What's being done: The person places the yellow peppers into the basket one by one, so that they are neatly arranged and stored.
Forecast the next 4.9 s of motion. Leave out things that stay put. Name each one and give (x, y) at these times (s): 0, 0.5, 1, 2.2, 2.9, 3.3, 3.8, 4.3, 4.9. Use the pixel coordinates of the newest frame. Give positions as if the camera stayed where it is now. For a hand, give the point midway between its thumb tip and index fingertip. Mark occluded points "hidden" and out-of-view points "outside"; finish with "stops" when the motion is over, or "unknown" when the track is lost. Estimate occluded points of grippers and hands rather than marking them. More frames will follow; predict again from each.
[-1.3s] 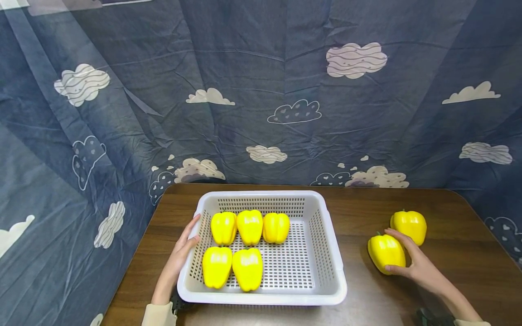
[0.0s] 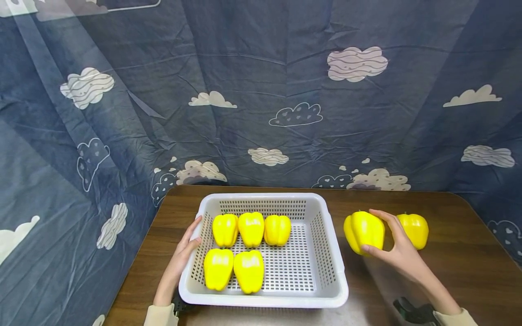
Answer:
yellow bell pepper: (364, 233) (349, 230) (330, 233) (295, 250) (283, 260) (280, 264) (280, 266) (279, 272) (282, 274)
right hand: (371, 227) (358, 222) (342, 226) (306, 241) (292, 251) (289, 255) (286, 258) (287, 265) (289, 260)

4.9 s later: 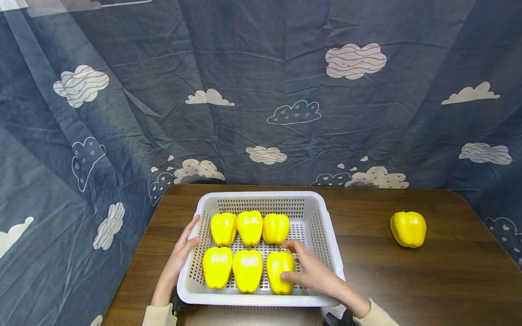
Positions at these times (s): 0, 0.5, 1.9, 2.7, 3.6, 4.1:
right hand: (288, 258) (302, 246) (369, 221) (400, 217) (416, 221) (416, 223)

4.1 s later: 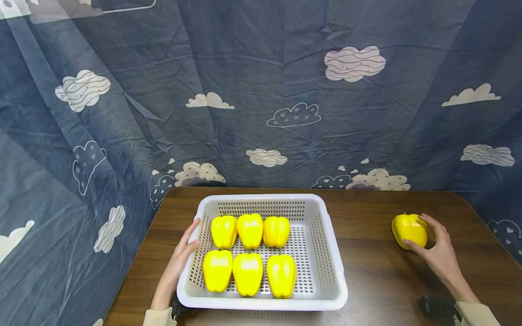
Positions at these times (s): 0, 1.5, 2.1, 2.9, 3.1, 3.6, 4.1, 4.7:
yellow bell pepper: (409, 231) (402, 224) (380, 219) (346, 224) (337, 226) (318, 232) (308, 237) (302, 241)
right hand: (418, 225) (409, 221) (387, 217) (353, 220) (346, 222) (325, 228) (313, 235) (306, 240)

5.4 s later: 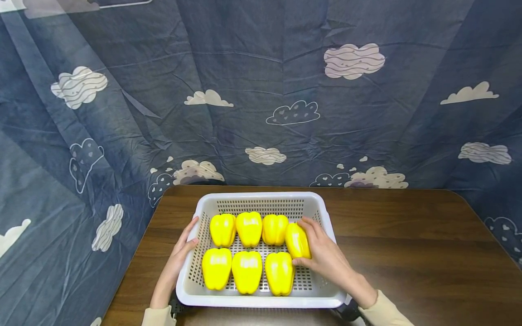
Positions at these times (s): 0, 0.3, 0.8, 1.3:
yellow bell pepper: (299, 242) (298, 243) (300, 253) (302, 254)

